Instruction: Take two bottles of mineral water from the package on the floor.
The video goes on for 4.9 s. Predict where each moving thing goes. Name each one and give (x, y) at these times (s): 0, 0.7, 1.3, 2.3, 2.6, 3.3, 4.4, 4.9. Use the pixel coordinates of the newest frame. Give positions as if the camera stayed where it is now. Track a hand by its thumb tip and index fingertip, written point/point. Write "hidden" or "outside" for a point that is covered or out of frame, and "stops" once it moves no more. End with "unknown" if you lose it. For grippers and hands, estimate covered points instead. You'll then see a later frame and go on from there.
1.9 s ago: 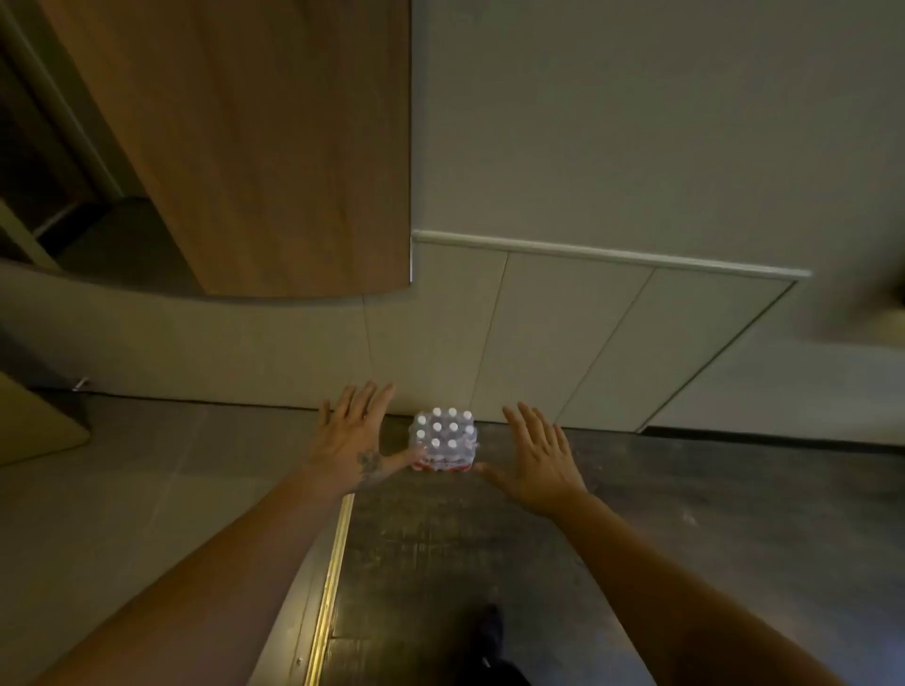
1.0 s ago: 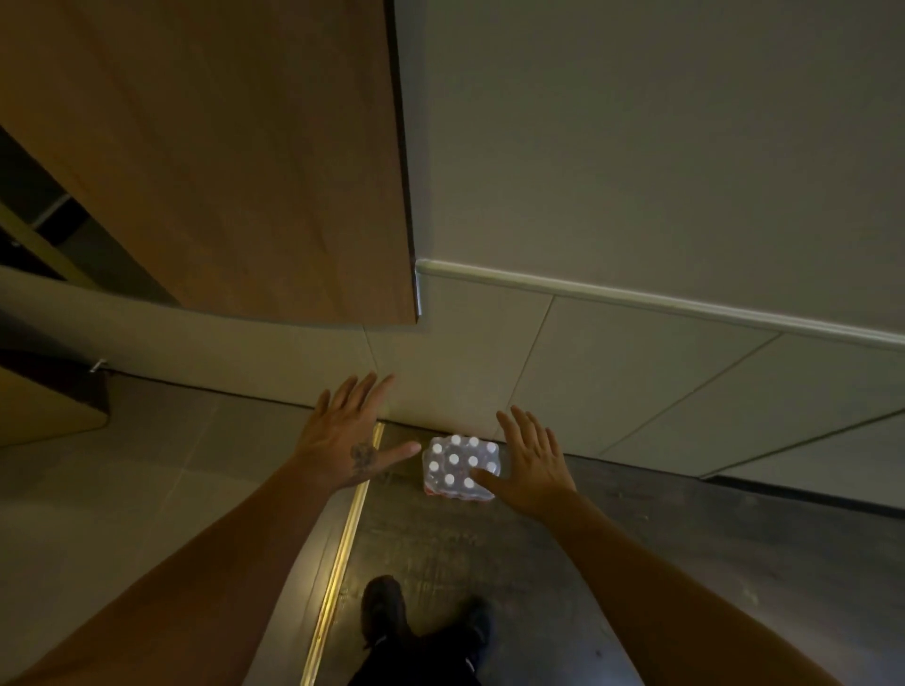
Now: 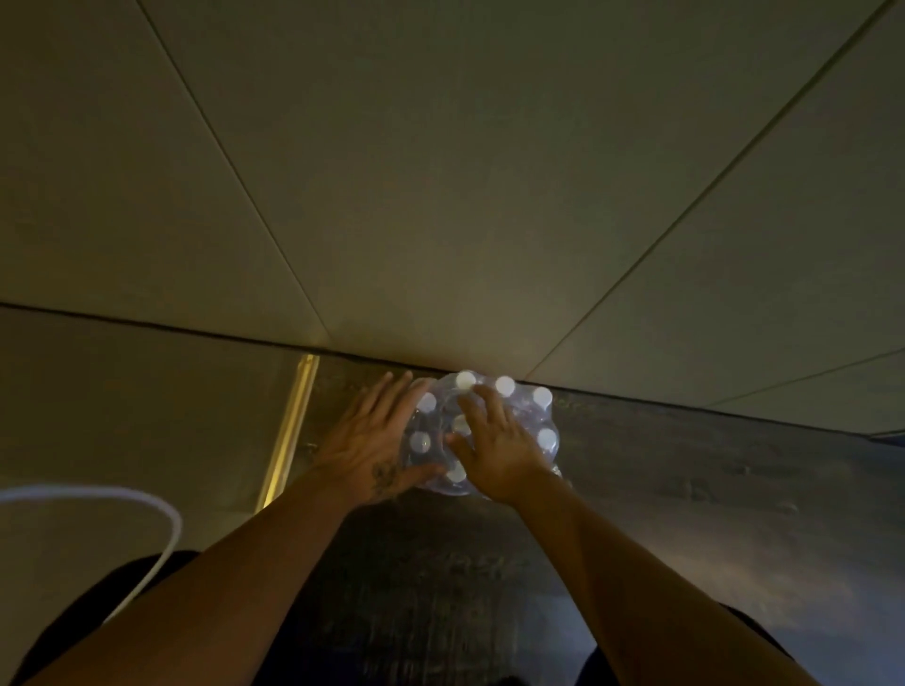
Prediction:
clear water bottle with white cap and red-white label: (458, 433) (460, 428) (469, 387) (462, 369) (468, 361) (468, 355) (458, 339) (482, 337)
clear water bottle with white cap and red-white label: (502, 438) (502, 438) (502, 438) (493, 436) (507, 408) (532, 358) (511, 358) (603, 338)
left hand: (454, 462)/(423, 376) (466, 462)/(442, 372) (485, 429)/(468, 390) (488, 400)/(464, 364) (493, 395)/(471, 355) (492, 390)/(476, 346) (490, 368)/(464, 317) (540, 396)/(483, 333)
right hand: (451, 433)/(464, 392) (463, 422)/(460, 395) (484, 355)/(497, 319) (494, 428)/(493, 409) (518, 390)/(516, 371) (552, 343)/(551, 310) (476, 380)/(505, 336) (558, 397)/(584, 334)

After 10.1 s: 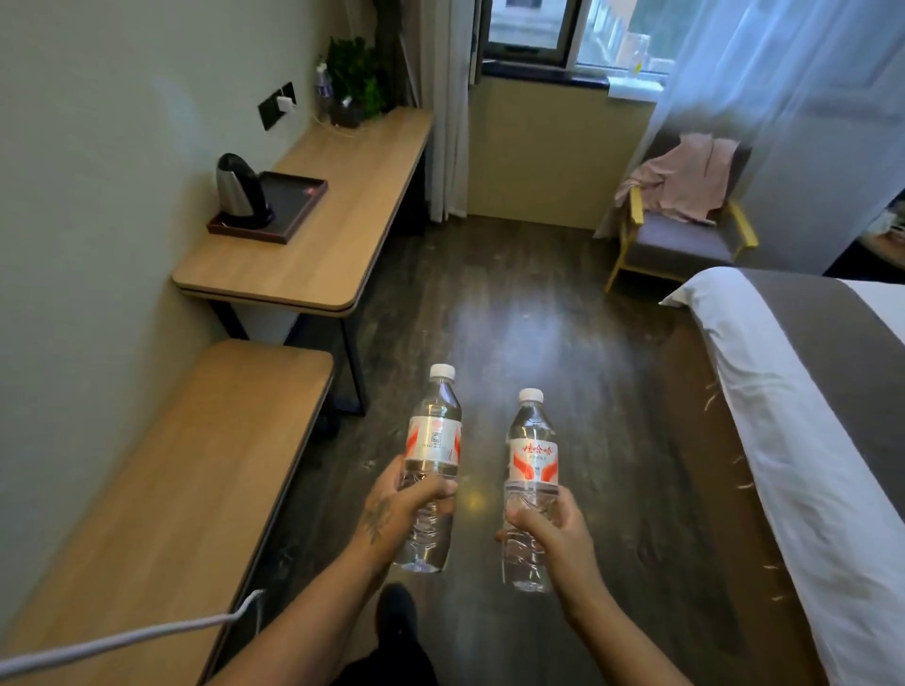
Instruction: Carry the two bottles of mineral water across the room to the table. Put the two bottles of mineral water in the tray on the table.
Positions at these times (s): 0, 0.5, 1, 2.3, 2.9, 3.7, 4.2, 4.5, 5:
clear water bottle with white cap and red-white label: (430, 470) (455, 261) (474, 180) (477, 95) (415, 102) (382, 124) (325, 119) (286, 103) (247, 135)
clear water bottle with white cap and red-white label: (530, 491) (517, 279) (518, 198) (510, 98) (435, 98) (391, 118) (339, 116) (301, 108) (256, 127)
left hand: (454, 488)/(440, 466) (468, 260)/(461, 266) (486, 174)/(476, 187) (486, 88)/(478, 101) (426, 94)/(408, 106) (393, 116)/(376, 129) (336, 113)/(326, 123) (300, 98)/(285, 106) (264, 139)/(245, 133)
right hand: (508, 510)/(524, 487) (500, 287)/(514, 285) (507, 202)/(514, 205) (503, 95)/(507, 106) (440, 96)/(431, 106) (401, 120)/(388, 124) (350, 121)/(337, 121) (311, 113)/(296, 111) (267, 135)/(246, 127)

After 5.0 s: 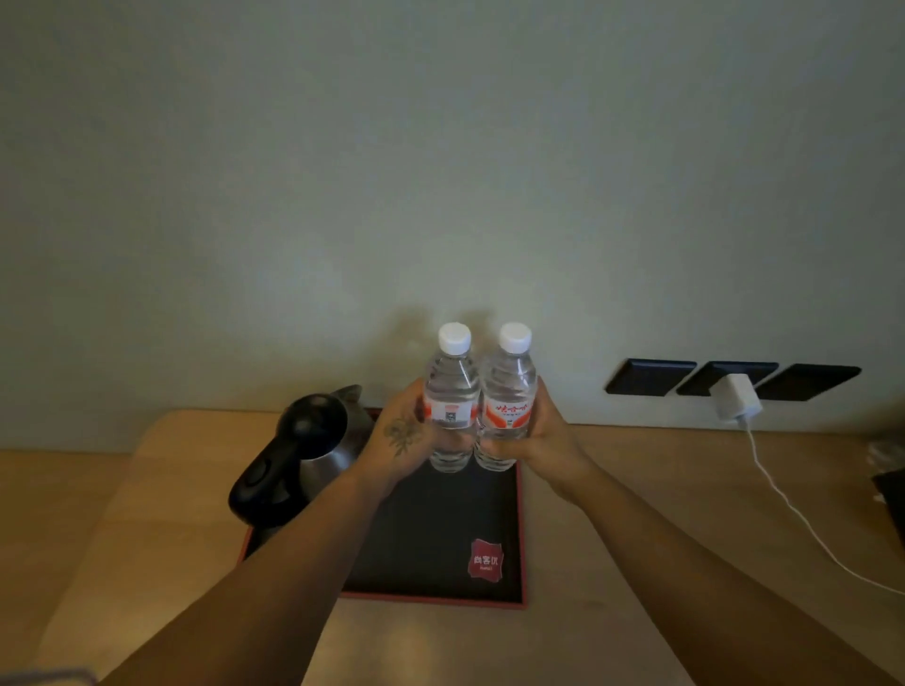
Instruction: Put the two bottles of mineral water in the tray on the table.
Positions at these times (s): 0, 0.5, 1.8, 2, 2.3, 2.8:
clear water bottle with white cap and red-white label: (451, 403) (462, 421) (460, 427) stops
clear water bottle with white cap and red-white label: (506, 402) (510, 421) (504, 428) stops
left hand: (468, 442)/(462, 392) (466, 456)/(465, 402) (460, 402)/(467, 387) (474, 404)/(460, 381) stops
right hand: (482, 445)/(502, 378) (490, 458)/(501, 403) (512, 405)/(511, 389) stops

